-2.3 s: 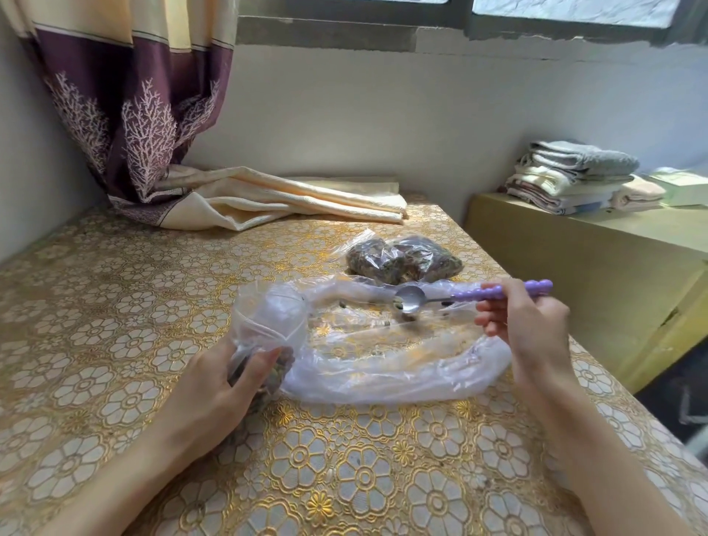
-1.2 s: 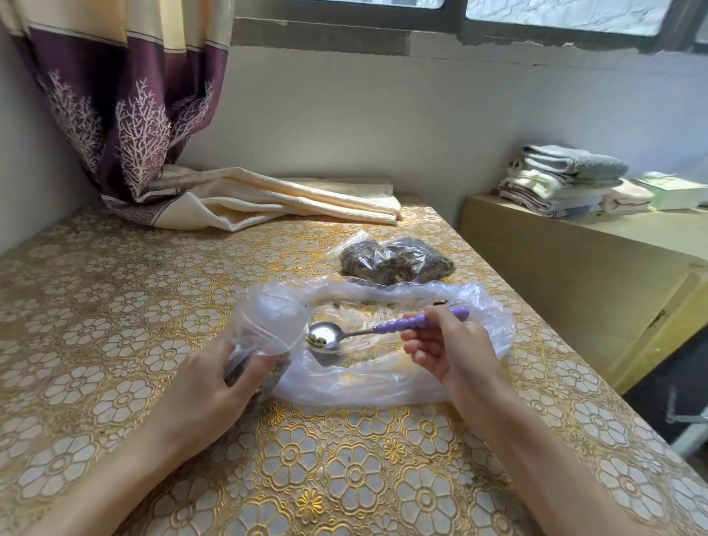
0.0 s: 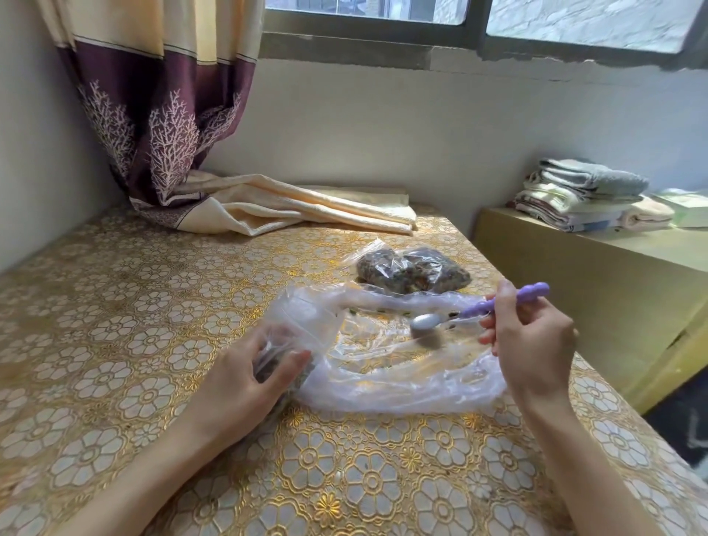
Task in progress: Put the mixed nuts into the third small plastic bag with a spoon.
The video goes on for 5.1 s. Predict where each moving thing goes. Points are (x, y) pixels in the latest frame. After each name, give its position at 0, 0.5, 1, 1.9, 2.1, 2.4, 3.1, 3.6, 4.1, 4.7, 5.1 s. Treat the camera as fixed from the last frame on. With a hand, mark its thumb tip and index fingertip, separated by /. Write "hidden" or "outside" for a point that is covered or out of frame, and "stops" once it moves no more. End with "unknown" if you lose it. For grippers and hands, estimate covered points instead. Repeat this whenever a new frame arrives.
metal spoon with purple handle: (479, 308) (431, 303) (405, 307) (398, 294) (440, 289) (497, 304) (522, 309) (520, 321) (514, 312) (381, 317) (470, 291)
left hand: (305, 359)/(303, 345) (307, 357)/(306, 348) (306, 358)/(306, 346) (307, 352)/(303, 328) (305, 354)/(305, 329) (308, 358)/(305, 334) (309, 362)/(305, 347) (304, 361)/(283, 380) (307, 366)/(288, 379) (307, 361)/(306, 341) (315, 372)/(313, 362)
right hand: (505, 280)/(480, 311) (447, 283)/(429, 305) (429, 285)/(401, 308) (442, 289)/(414, 289) (470, 276)/(447, 285) (532, 273)/(504, 301) (549, 285)/(521, 305) (548, 318)/(532, 317) (544, 306)/(520, 310) (420, 305)/(395, 303) (511, 271)/(486, 287)

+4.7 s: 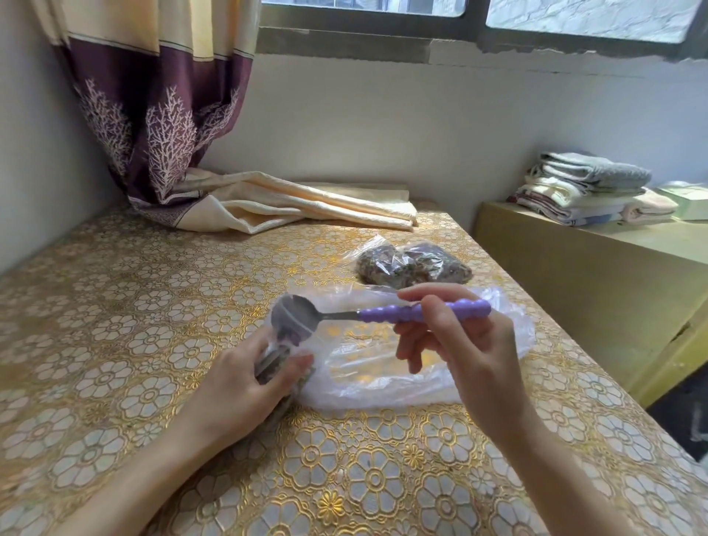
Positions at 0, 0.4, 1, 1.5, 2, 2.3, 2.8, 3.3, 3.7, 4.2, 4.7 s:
metal spoon with purple handle: (382, 314) (472, 286) (532, 310) (543, 304) (551, 326) (527, 322) (533, 334) (526, 317) (415, 320) (514, 269) (529, 280)
small clear bag of mixed nuts: (282, 356) (286, 360) (294, 364) (297, 365) (298, 366) (292, 373) (289, 374) (289, 370) (284, 370) (290, 371) (315, 381)
left hand: (308, 359)/(307, 339) (316, 369)/(314, 360) (315, 373)/(315, 360) (318, 374)/(314, 369) (315, 376)/(314, 369) (312, 385)/(299, 385) (308, 388)/(302, 386) (317, 384)/(307, 384) (318, 378)/(305, 380) (301, 358)/(313, 345) (324, 385)/(310, 393)
right hand: (422, 300)/(396, 299) (513, 266)/(488, 282) (568, 280)/(536, 308) (584, 267)/(551, 304) (591, 293)/(560, 322) (553, 302)/(545, 313) (560, 326)/(544, 330) (563, 305)/(539, 311) (462, 307)/(435, 307) (556, 237)/(531, 252) (553, 248)/(536, 263)

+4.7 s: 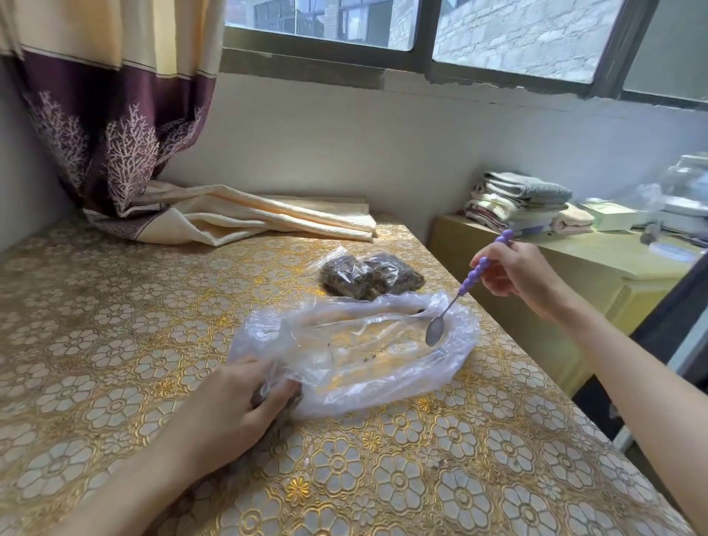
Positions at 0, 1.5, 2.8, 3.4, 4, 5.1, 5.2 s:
metal spoon with purple handle: (468, 284) (472, 306) (329, 277) (472, 307) (480, 332) (446, 310) (444, 317)
small clear bag of mixed nuts: (282, 380) (283, 380) (272, 378) (273, 382) (281, 387) (289, 408) (295, 409)
left hand: (291, 381)/(277, 393) (294, 382)/(283, 395) (303, 376)/(292, 370) (297, 379)/(280, 382) (298, 389)/(278, 398) (305, 381)/(298, 386) (306, 387)/(298, 395)
right hand: (486, 257)/(473, 269) (480, 275)/(476, 288) (338, 223)/(349, 255) (495, 279)/(474, 307) (488, 315)/(476, 330) (452, 302)/(448, 304) (454, 304)/(440, 315)

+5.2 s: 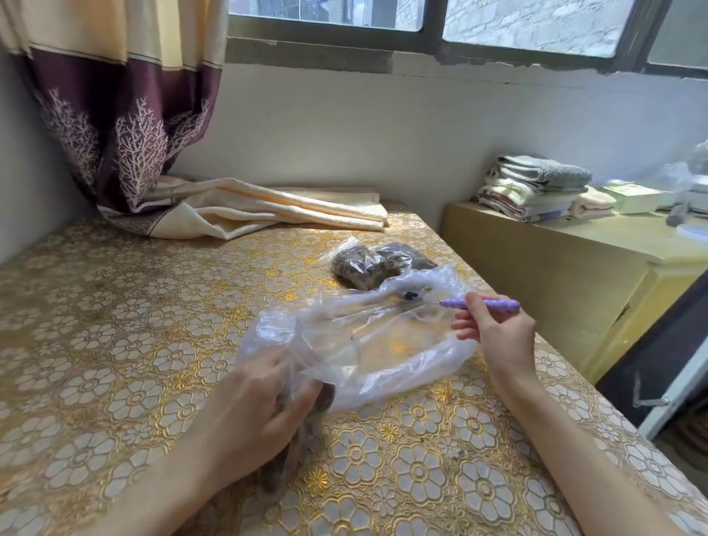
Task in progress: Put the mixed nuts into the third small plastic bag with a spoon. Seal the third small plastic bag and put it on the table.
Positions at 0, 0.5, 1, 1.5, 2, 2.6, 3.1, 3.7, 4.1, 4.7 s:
metal spoon with purple handle: (459, 303) (478, 300) (488, 311) (483, 312) (482, 316) (379, 278) (407, 261) (265, 327) (273, 349) (368, 284)
small clear bag of mixed nuts: (309, 398) (309, 398) (309, 400) (309, 399) (284, 368) (277, 377) (252, 372) (146, 327) (184, 328) (197, 333)
large translucent white plastic bag: (371, 337) (371, 337) (371, 337) (371, 337) (371, 337) (371, 337) (371, 337) (371, 337) (371, 337) (409, 339)
left hand: (319, 375)/(311, 384) (320, 377)/(276, 413) (319, 378)/(276, 413) (322, 377)/(274, 412) (286, 341)/(271, 380) (309, 344)/(296, 318) (286, 333)/(288, 346) (168, 291)/(156, 289) (195, 298)/(194, 274) (290, 331)/(271, 333)
right hand: (469, 290)/(455, 301) (487, 282)/(480, 295) (505, 298)/(488, 312) (495, 303)/(489, 307) (497, 307)/(491, 312) (410, 267)/(396, 271) (440, 258)/(425, 256) (279, 323)/(271, 323) (294, 342)/(284, 352) (368, 310)/(365, 321)

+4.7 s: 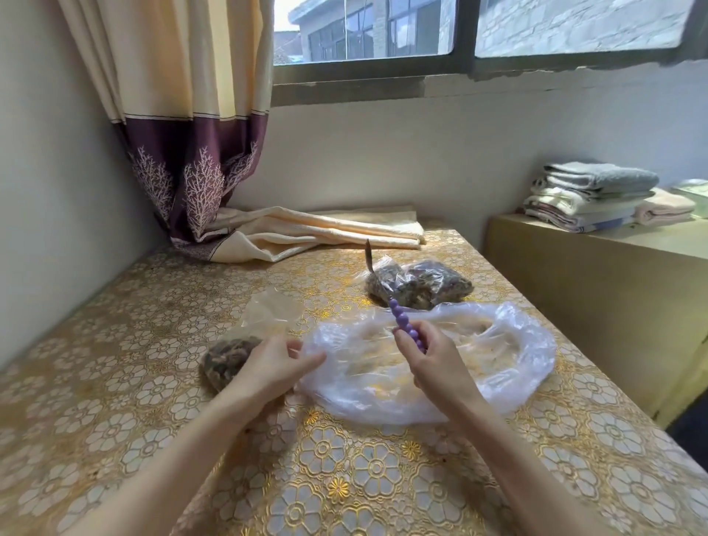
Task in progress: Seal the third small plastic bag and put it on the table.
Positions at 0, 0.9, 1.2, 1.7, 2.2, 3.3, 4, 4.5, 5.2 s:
metal spoon with purple handle: (395, 306) (368, 290) (366, 296) (378, 288) (518, 298) (451, 236) (485, 238) (492, 252) (462, 294)
large translucent white plastic bag: (429, 360) (429, 342) (425, 344) (421, 343) (412, 357) (393, 350) (402, 350) (410, 356) (414, 363)
left hand: (323, 350)/(308, 351) (335, 277)/(336, 275) (340, 286)/(343, 282) (299, 278)/(304, 274) (403, 338)/(421, 322) (449, 375)/(457, 346) (414, 365)/(443, 340) (387, 330)/(415, 304) (346, 310)/(314, 274)
right hand: (396, 331)/(393, 341) (349, 306)/(333, 307) (348, 308)/(335, 312) (362, 304)/(346, 307) (513, 310)/(521, 345) (446, 254)/(453, 267) (476, 264)/(480, 274) (482, 274)/(490, 283) (495, 289)/(485, 290)

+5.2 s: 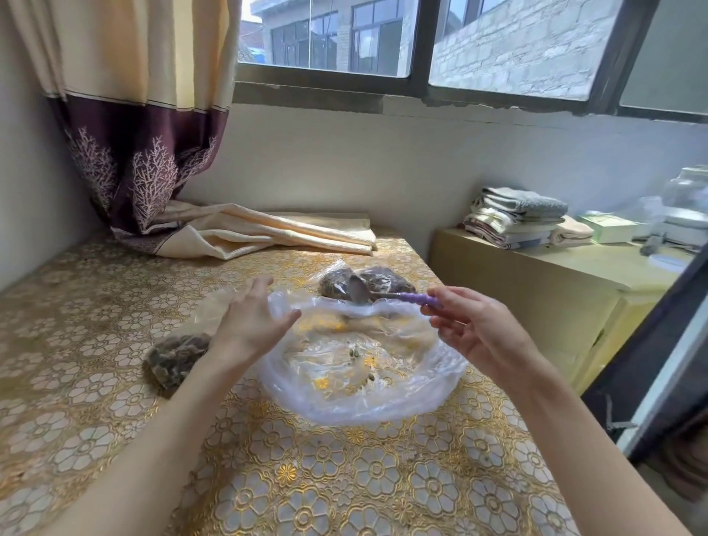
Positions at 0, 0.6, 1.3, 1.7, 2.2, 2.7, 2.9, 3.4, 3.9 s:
metal spoon with purple handle: (406, 296) (449, 364) (425, 356) (426, 337) (461, 350) (458, 342) (451, 341) (441, 332) (396, 314)
small clear bag of mixed nuts: (186, 350) (186, 350) (186, 350) (186, 350) (186, 350) (186, 350) (186, 350) (186, 350) (208, 338)
large translucent white plastic bag: (362, 357) (365, 357) (377, 343) (374, 339) (374, 341) (373, 334) (375, 338) (384, 337) (380, 344)
left hand: (301, 308)/(271, 272) (292, 306)/(283, 276) (322, 286)/(330, 246) (328, 293)/(337, 255) (304, 285)/(311, 252) (307, 291)/(316, 258) (309, 295)/(317, 263) (311, 304)/(305, 272) (247, 341)/(197, 293)
right hand: (432, 293)/(425, 294) (457, 345)/(455, 358) (436, 346)/(427, 353) (438, 329)/(425, 336) (476, 335)/(462, 351) (470, 338)/(463, 335) (466, 340)/(457, 333) (458, 330)/(445, 326) (415, 310)/(402, 308)

